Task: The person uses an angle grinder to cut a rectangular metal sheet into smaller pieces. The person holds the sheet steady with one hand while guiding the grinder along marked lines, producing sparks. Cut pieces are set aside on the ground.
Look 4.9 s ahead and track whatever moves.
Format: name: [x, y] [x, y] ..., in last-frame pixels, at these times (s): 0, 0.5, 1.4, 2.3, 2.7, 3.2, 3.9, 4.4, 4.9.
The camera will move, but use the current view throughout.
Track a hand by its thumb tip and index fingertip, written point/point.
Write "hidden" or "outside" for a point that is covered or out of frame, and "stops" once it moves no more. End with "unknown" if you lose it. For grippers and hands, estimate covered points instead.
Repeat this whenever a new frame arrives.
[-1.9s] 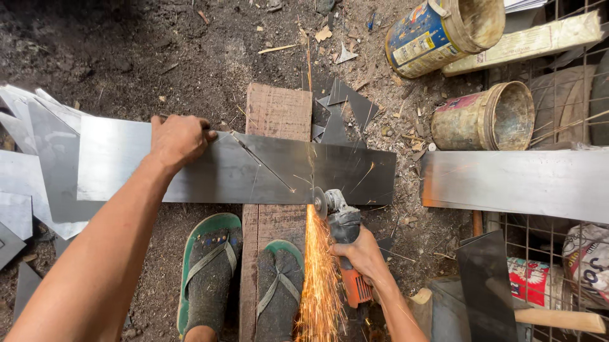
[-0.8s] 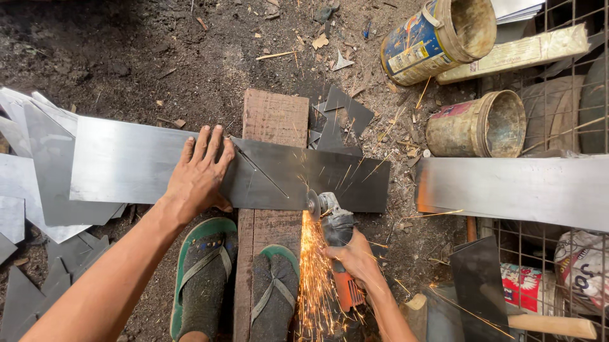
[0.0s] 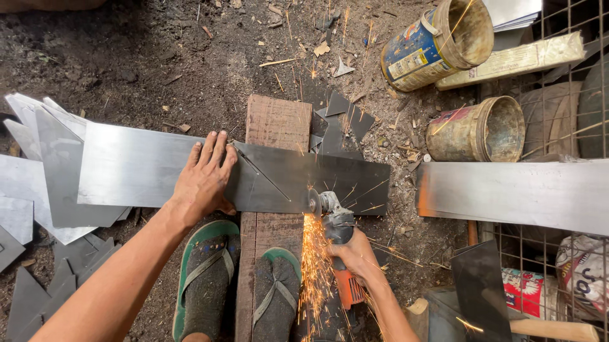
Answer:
orange and grey angle grinder: [340, 233] [338, 226] [349, 242] [344, 252] [341, 251] [339, 249] [339, 243] [339, 235] [339, 232]
long steel sheet: [234, 175] [233, 176] [234, 182] [282, 189] [279, 187] stops
left hand: [230, 215]/[228, 146] [230, 213]/[229, 146] [200, 154]/[184, 157] [255, 175]/[242, 173] [254, 171]/[242, 172] [254, 171]/[242, 170] [254, 169]/[244, 168] stops
right hand: [326, 251]/[332, 238] [327, 245]/[330, 230] [334, 251]/[339, 241] [331, 265]/[338, 244] [329, 264]/[335, 241] [327, 262]/[332, 240] [326, 256]/[334, 238] [327, 250]/[335, 234] [326, 246]/[334, 227]

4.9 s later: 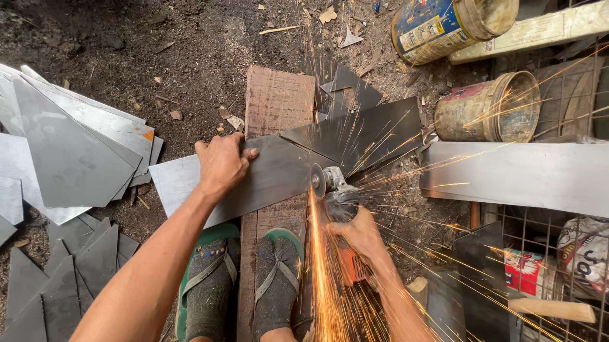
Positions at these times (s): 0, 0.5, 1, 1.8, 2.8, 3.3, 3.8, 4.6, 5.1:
orange and grey angle grinder: [343, 215] [343, 209] [342, 206] [342, 196] [348, 233] [347, 231] stops
right hand: [329, 229]/[338, 209] [329, 226]/[337, 209] [329, 220]/[333, 205] [328, 211]/[333, 197] [336, 245]/[343, 226] [334, 244]/[340, 226] [333, 242]/[340, 223] [333, 241]/[339, 224] [332, 242]/[339, 229]

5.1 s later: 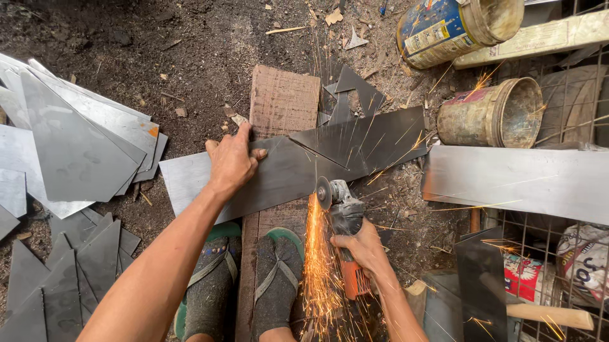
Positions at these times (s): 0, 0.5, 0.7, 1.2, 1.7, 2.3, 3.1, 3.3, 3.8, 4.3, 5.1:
orange and grey angle grinder: [347, 227] [347, 225] [347, 224] [346, 221] [346, 219] [346, 216] [346, 211] [346, 210] [345, 207] stops
long steel sheet: [285, 170] [285, 171] [285, 170] [287, 171] [286, 172] [286, 173] [285, 172] [284, 171] [284, 172] [282, 173] [263, 176]
right hand: [334, 242]/[341, 229] [334, 240]/[340, 228] [333, 238]/[338, 225] [333, 236]/[339, 224] [334, 234]/[339, 223] [333, 233]/[339, 220] [334, 228]/[337, 215] [335, 224]/[337, 212] [331, 224]/[335, 211] [332, 222]/[336, 211] [329, 219]/[332, 207]

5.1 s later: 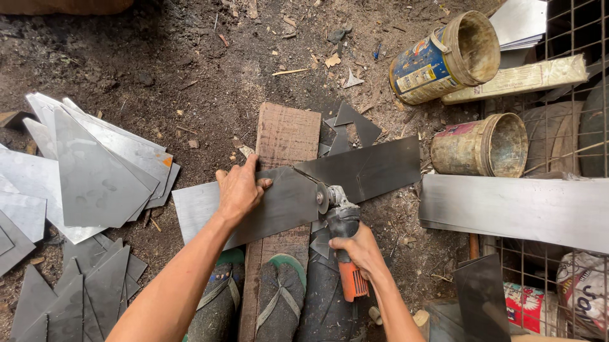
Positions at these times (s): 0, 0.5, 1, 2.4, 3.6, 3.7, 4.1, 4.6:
orange and grey angle grinder: [344, 230] [378, 272] [378, 286] [363, 263] [363, 264] [361, 264] [364, 261] [374, 264]
long steel sheet: [271, 201] [144, 205] [150, 209] stops
short notched steel sheet: [364, 171] [364, 171] [379, 179] [348, 172] [346, 181] [346, 181] [347, 180] [342, 182]
left hand: [268, 180]/[258, 162] [193, 149]/[187, 131] [347, 168]/[347, 161] [278, 207]/[295, 204] [278, 218]/[294, 205] [278, 217]/[295, 204] [277, 217]/[297, 201] [302, 196]/[300, 192]
right hand: [332, 244]/[335, 232] [368, 278]/[372, 269] [367, 293]/[372, 284] [349, 274]/[354, 258] [350, 274]/[355, 262] [348, 275]/[353, 264] [350, 272]/[355, 260] [363, 270]/[368, 262]

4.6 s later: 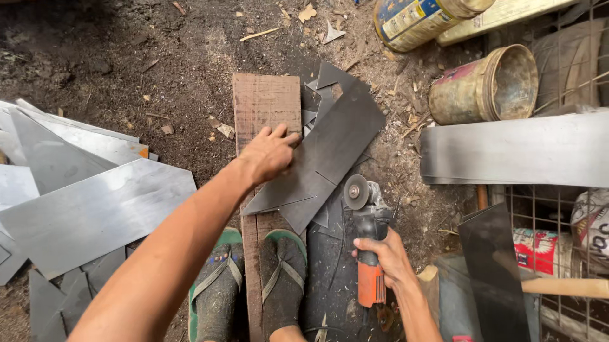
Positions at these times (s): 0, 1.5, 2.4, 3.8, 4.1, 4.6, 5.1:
orange and grey angle grinder: [368, 236] [365, 242] [366, 236] [366, 226] stops
short notched steel sheet: [326, 154] [319, 140] [326, 144] stops
left hand: [286, 174]/[284, 169] [269, 182]/[281, 169] [282, 214]/[293, 171] [270, 191]/[291, 177] stops
right hand: [357, 244]/[362, 234] [354, 250]/[359, 241] [353, 248]/[360, 235] [356, 242]/[360, 217] stops

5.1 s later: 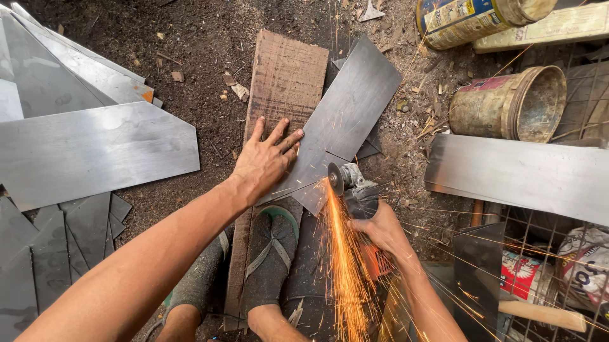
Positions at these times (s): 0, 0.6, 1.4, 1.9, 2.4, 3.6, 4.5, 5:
orange and grey angle grinder: [363, 212] [361, 209] [362, 201] [360, 195] [360, 190] [360, 178] [360, 166] [359, 162]
right hand: [351, 226]/[357, 207] [348, 222]/[357, 202] [348, 217]/[353, 194] [349, 211]/[355, 194] [347, 207]/[354, 187] [346, 197]/[354, 178] [347, 183]/[352, 165] [345, 179]/[351, 167]

